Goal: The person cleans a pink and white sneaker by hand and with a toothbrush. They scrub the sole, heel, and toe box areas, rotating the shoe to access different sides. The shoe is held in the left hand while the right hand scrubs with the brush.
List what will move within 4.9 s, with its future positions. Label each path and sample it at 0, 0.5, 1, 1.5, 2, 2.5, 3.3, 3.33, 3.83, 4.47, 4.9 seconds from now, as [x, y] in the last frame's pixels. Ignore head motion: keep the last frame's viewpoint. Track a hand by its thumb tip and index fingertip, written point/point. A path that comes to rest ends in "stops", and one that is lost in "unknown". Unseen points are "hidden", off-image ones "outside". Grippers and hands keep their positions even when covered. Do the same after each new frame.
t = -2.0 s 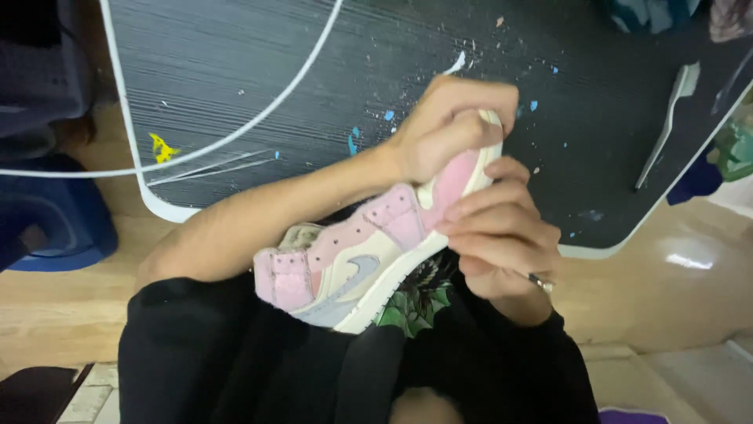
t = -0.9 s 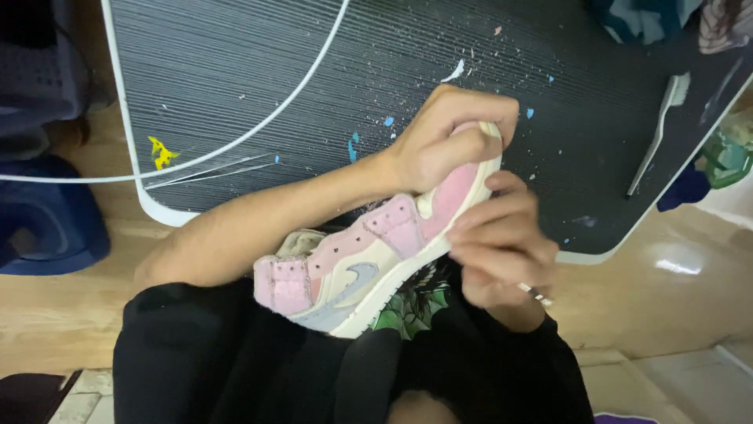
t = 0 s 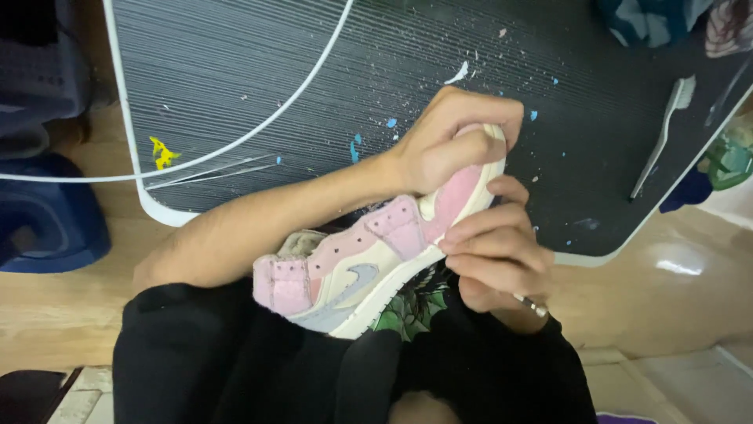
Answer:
white toothbrush: [665, 134] [665, 134] [665, 134] [665, 134] [665, 134] [665, 134] [665, 134] [665, 134] [665, 134] [481, 265] [572, 213]
thin metal scraping tool: [512, 292] [514, 288] [515, 288] [528, 284] [513, 285] [513, 296] [536, 281] [551, 274] [497, 256] stops
right hand: [470, 277]/[452, 265] [469, 277]/[453, 261] [473, 286]/[453, 264] [465, 266]/[462, 262] [465, 273]/[448, 256] [462, 277]/[451, 265] [509, 284]/[474, 266] [539, 274]/[490, 258] [663, 151]/[700, 149] [455, 265]/[511, 259] [567, 207]/[588, 240]

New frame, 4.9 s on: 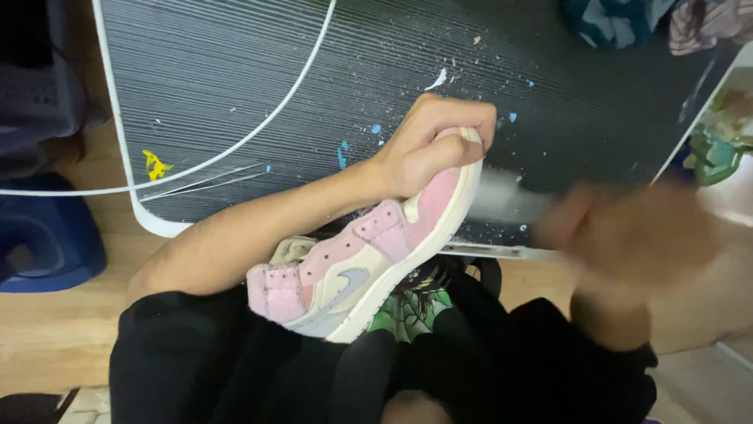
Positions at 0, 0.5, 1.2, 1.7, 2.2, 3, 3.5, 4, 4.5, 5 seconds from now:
pink and white sneaker: [365, 256] [366, 259] [376, 265] [381, 258] [368, 248] [461, 266] [378, 231] [322, 206] [316, 199] [332, 228]
white toothbrush: [551, 210] [493, 261] [590, 160] [653, 128] [652, 146] stops
thin metal scraping tool: [482, 250] [482, 250] [482, 250] [482, 250] [482, 250] [482, 250] [478, 280] [538, 319] [562, 354] [563, 328]
left hand: [475, 151]/[468, 160] [472, 137]/[472, 160] [484, 119]/[518, 138] [494, 127]/[524, 143] [499, 125]/[493, 145] [472, 257]/[444, 256] [295, 315]/[297, 311] [186, 267]/[178, 231] [177, 253]/[170, 212] [215, 271]/[209, 209]
right hand: [547, 205]/[570, 236] [551, 226]/[570, 220] [592, 181]/[584, 213] [640, 134]/[648, 133] [464, 264]/[479, 247] [465, 259]/[474, 252] [468, 262]/[481, 258] [500, 275]/[517, 271] [528, 277]/[517, 283] [548, 272]/[521, 253]

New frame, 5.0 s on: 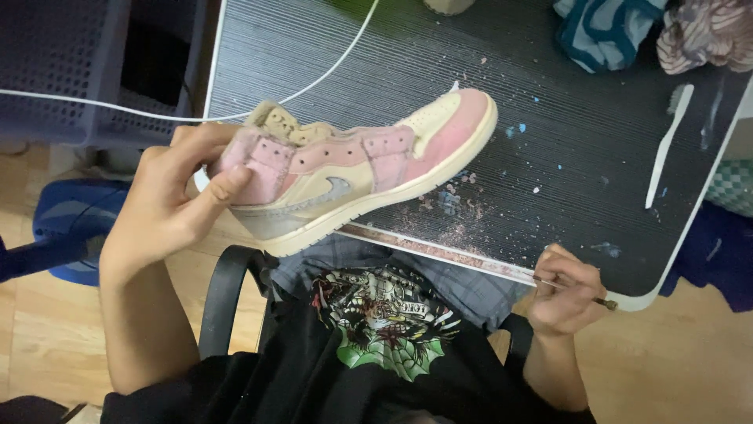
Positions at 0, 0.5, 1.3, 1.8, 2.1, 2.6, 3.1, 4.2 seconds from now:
pink and white sneaker: [347, 171] [368, 191] [342, 214] [344, 215] stops
thin metal scraping tool: [573, 291] [573, 275] [496, 252] [496, 246] [491, 266] [488, 234] [476, 242] [487, 225]
left hand: [246, 174]/[254, 135] [293, 227]/[327, 188] [384, 248]/[375, 269] [372, 260]/[384, 258] [372, 251]/[393, 241] [374, 251]/[391, 243] [383, 243]/[394, 234] [384, 239]/[389, 250]
right hand: [570, 278]/[543, 265] [561, 245]/[556, 239] [453, 265]/[468, 265] [447, 269]/[458, 272] [462, 255]/[486, 278] [451, 271]/[463, 272] [443, 276]/[454, 283] [450, 268]/[462, 273]

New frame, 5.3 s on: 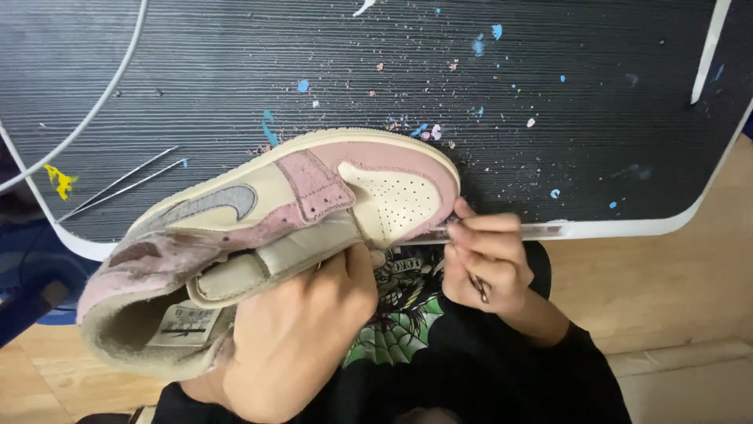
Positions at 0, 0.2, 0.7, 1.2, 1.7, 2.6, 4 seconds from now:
thin metal scraping tool: [471, 271] [464, 277] [473, 268] [463, 272] [460, 276] [468, 268] [447, 278]
left hand: [327, 250]/[339, 269] [333, 251]/[340, 256] [331, 257]/[343, 247] [324, 249]/[342, 247] [327, 246]/[343, 244] [324, 245]/[339, 261] [323, 247]/[338, 263]
right hand: [444, 244]/[456, 253] [441, 244]/[450, 254] [438, 246]/[452, 254] [448, 237]/[456, 248] [437, 240]/[449, 251] [440, 237]/[451, 247] [426, 254]/[436, 262]

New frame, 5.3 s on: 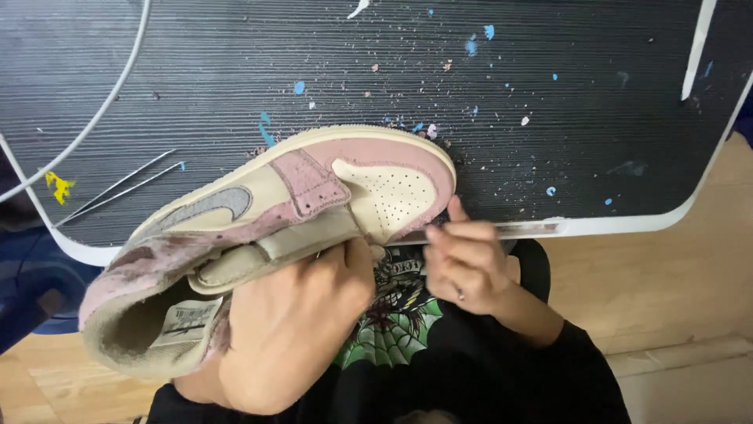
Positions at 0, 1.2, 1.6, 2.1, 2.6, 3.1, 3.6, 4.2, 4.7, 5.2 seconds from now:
thin metal scraping tool: [449, 273] [465, 265] [464, 266] [456, 259] [455, 267] [468, 269] stops
left hand: [327, 241]/[339, 259] [319, 244]/[338, 230] [323, 247]/[340, 221] [317, 247]/[340, 238] [319, 242]/[340, 239] [323, 244]/[342, 230] [321, 243]/[337, 260] [322, 248]/[342, 221] [323, 241]/[341, 208] [321, 248]/[345, 205]
right hand: [434, 236]/[446, 250] [442, 236]/[457, 241] [438, 237]/[449, 243] [440, 238]/[454, 242] [438, 239]/[453, 245] [424, 256]/[446, 244] [441, 236]/[454, 244] [438, 235]/[449, 249] [442, 239]/[453, 247] [443, 241]/[454, 250]

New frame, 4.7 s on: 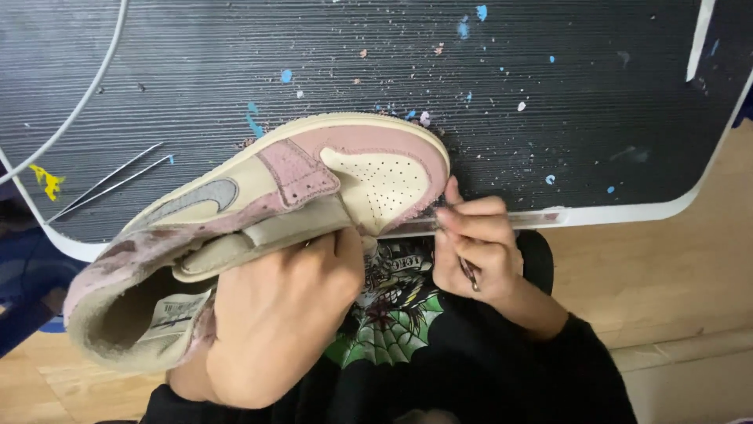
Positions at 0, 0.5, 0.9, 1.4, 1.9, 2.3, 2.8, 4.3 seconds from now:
thin metal scraping tool: [461, 259] [464, 259] [462, 260] [464, 258] [449, 263] [460, 258] [440, 265] [456, 260]
left hand: [315, 234]/[334, 200] [314, 241]/[338, 197] [315, 241]/[334, 213] [312, 235]/[337, 210] [313, 241]/[333, 226] [312, 242]/[335, 215] [314, 241]/[334, 219] [311, 236]/[329, 237]

